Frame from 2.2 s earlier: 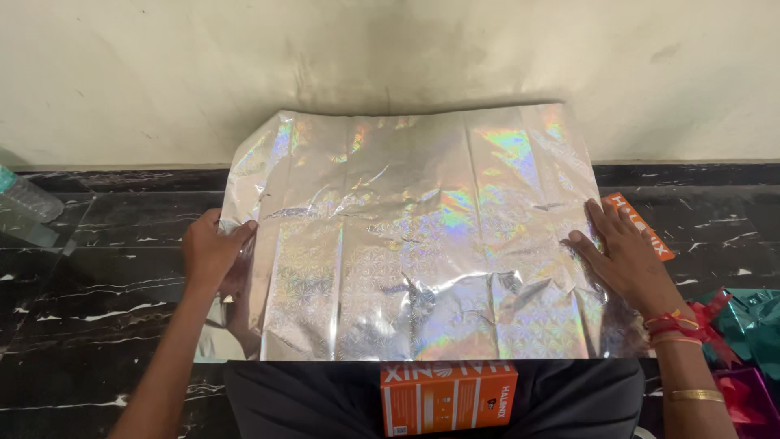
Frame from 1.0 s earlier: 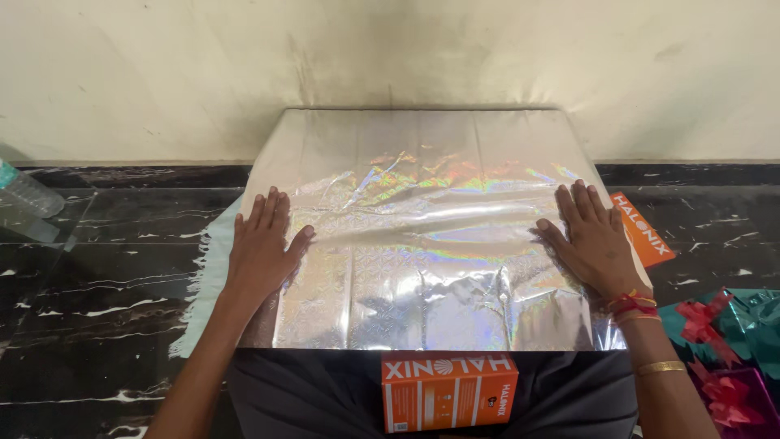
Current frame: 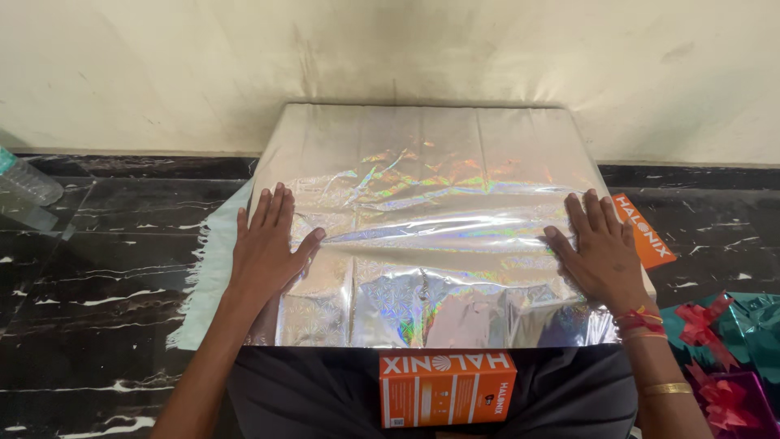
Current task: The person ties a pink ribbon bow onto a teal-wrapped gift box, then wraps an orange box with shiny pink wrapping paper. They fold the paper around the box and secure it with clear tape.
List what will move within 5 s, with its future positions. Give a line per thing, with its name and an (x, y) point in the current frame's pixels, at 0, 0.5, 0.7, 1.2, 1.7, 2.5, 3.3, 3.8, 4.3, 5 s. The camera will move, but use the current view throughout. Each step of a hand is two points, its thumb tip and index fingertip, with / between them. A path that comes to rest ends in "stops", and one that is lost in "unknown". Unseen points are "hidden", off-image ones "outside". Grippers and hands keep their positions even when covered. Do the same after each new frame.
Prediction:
left hand: (321, 235)/(285, 192) (324, 235)/(282, 190) (325, 222)/(296, 184) (331, 218)/(301, 179) (336, 221)/(311, 183) (332, 213)/(303, 175) (368, 161)/(354, 135) (357, 162)/(337, 132) (356, 161)/(336, 132) (337, 234)/(311, 197)
right hand: (549, 235)/(573, 195) (554, 233)/(589, 191) (533, 228)/(564, 187) (541, 223)/(569, 183) (542, 224)/(574, 184) (539, 217)/(568, 180) (399, 172)/(420, 134) (465, 145)/(483, 120) (522, 137)/(554, 109) (353, 262)/(375, 213)

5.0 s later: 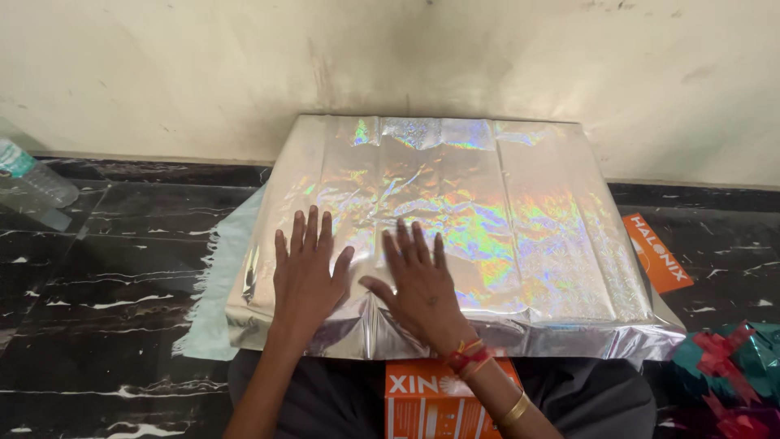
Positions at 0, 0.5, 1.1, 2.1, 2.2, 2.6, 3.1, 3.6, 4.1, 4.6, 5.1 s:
left hand: (350, 251)/(324, 212) (355, 259)/(326, 218) (320, 249)/(295, 213) (317, 253)/(288, 218) (317, 253)/(288, 218) (314, 253)/(283, 217) (352, 246)/(323, 204) (352, 240)/(306, 195) (369, 175)/(354, 144) (373, 183)/(333, 139) (357, 167)/(319, 127)
right hand: (366, 280)/(389, 231) (531, 252)/(573, 218) (578, 260)/(618, 226) (565, 271)/(602, 231) (565, 270)/(602, 231) (561, 272)/(603, 231) (526, 265)/(558, 218) (551, 247)/(588, 211) (443, 182)/(459, 152) (538, 158)/(568, 136) (552, 202)/(564, 166)

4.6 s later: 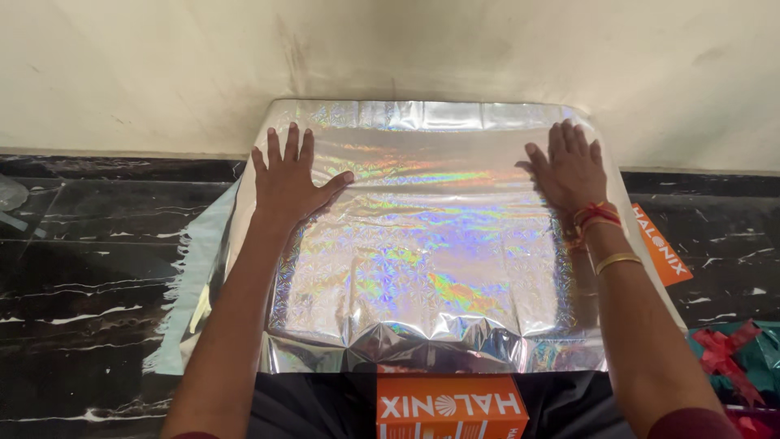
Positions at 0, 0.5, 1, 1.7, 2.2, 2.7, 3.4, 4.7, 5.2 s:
shiny pink and silver wrapping paper: (430, 229) (433, 236) (433, 238) (439, 253) stops
orange Halonix bulb box: (450, 410) (450, 410) (450, 410) (443, 408) outside (484, 271) (474, 221) (425, 192) (454, 170)
left hand: (351, 179)/(306, 132) (331, 164)/(288, 120) (319, 272)/(271, 226) outside/(359, 395) outside (378, 401)/(356, 316) (399, 301)/(376, 251) (368, 120)/(379, 140) (390, 135)/(394, 138)
right hand: (527, 148)/(558, 123) (542, 194)/(554, 155) (533, 271)/(572, 230) outside/(530, 401) outside/(592, 418) (590, 403)/(596, 338) (508, 319)/(562, 276) (471, 310)/(551, 229) (453, 251)/(520, 158)

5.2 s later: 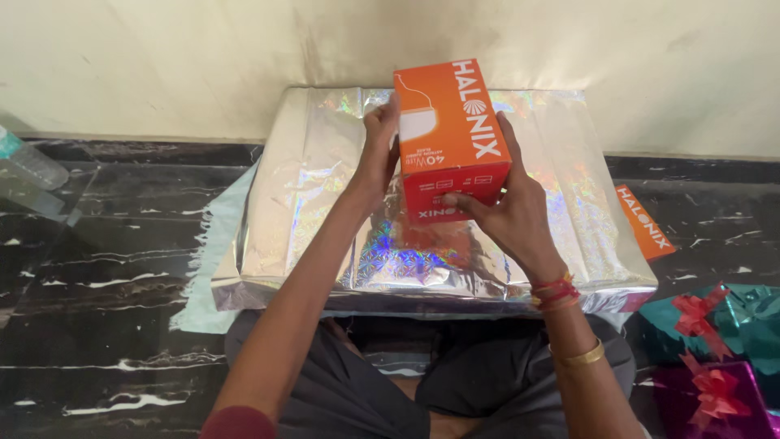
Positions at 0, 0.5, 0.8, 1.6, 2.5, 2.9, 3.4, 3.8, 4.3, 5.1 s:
shiny pink and silver wrapping paper: (434, 198) (434, 198) (434, 198) (434, 198) (434, 198) (434, 198) (434, 198) (433, 203) (434, 203) (463, 237)
orange Halonix bulb box: (451, 140) (450, 151) (444, 163) (452, 168) (446, 164) (452, 165) (446, 165) (446, 165) (446, 165) (457, 171)
left hand: (392, 102)/(397, 110) (426, 143)/(392, 121) (426, 163)/(396, 139) (431, 170)/(402, 142) (429, 169)/(405, 144) (381, 212)/(353, 179) (209, 322)/(206, 314) (197, 276)/(202, 273) (266, 323)/(273, 313) (247, 147)/(239, 150)
right hand: (448, 202)/(505, 117) (444, 209)/(491, 141) (438, 215)/(488, 150) (445, 219)/(476, 180) (444, 224)/(467, 201) (449, 222)/(470, 199) (544, 232)/(571, 210) (640, 250)/(666, 256) (621, 234)/(621, 244) (573, 368)/(567, 360)

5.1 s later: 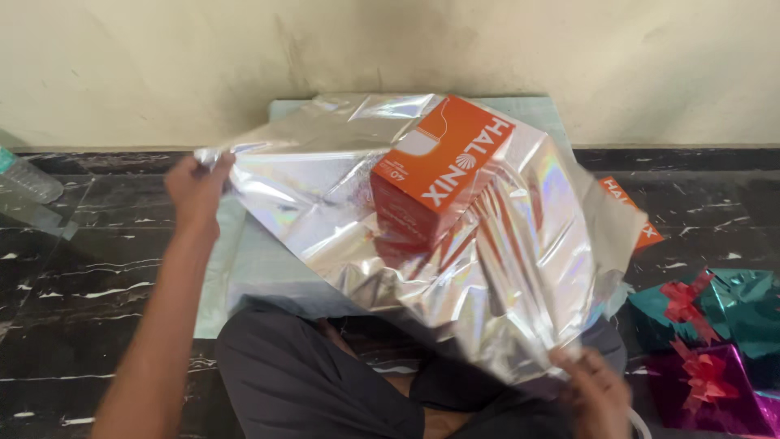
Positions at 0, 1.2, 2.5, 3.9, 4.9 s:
shiny pink and silver wrapping paper: (445, 232) (423, 250) (428, 231) (414, 227) (409, 237)
orange Halonix bulb box: (441, 168) (422, 168) stops
left hand: (231, 155)/(224, 158) (331, 147)/(308, 135) (299, 72)/(284, 48) (284, 332)/(257, 313) (232, 325)/(240, 285)
right hand: (565, 358)/(560, 351) (513, 84)/(531, 94) (549, 44)/(539, 38) (533, 319)/(563, 295) (595, 294)/(593, 265)

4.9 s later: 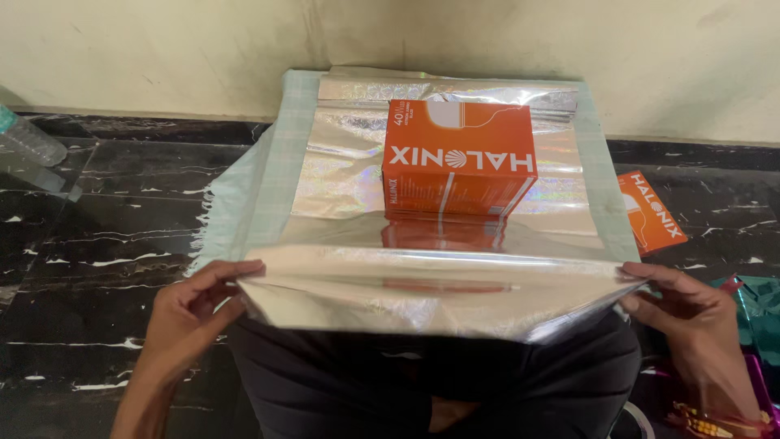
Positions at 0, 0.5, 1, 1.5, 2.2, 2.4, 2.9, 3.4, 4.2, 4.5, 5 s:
shiny pink and silver wrapping paper: (441, 232) (443, 208) (450, 152) (448, 146) (457, 160) (456, 158) (458, 163) stops
left hand: (244, 311)/(254, 270) (245, 211)/(240, 193) (273, 98)/(264, 118) (290, 84)/(243, 59) (453, 109)/(432, 114) (452, 111)/(423, 117) (451, 99)/(434, 94) (445, 101)/(430, 105) (397, 121)/(390, 126) (408, 74)/(406, 63) (431, 202)/(453, 94)
right hand: (629, 304)/(630, 273) (629, 248)/(634, 224) (647, 125)/(633, 142) (634, 102)/(609, 134) (492, 104)/(502, 114) (490, 106)/(517, 119) (495, 102)/(504, 110) (496, 107)/(502, 118) (509, 120)/(501, 125) (509, 124)/(501, 130) (506, 128)/(496, 131)

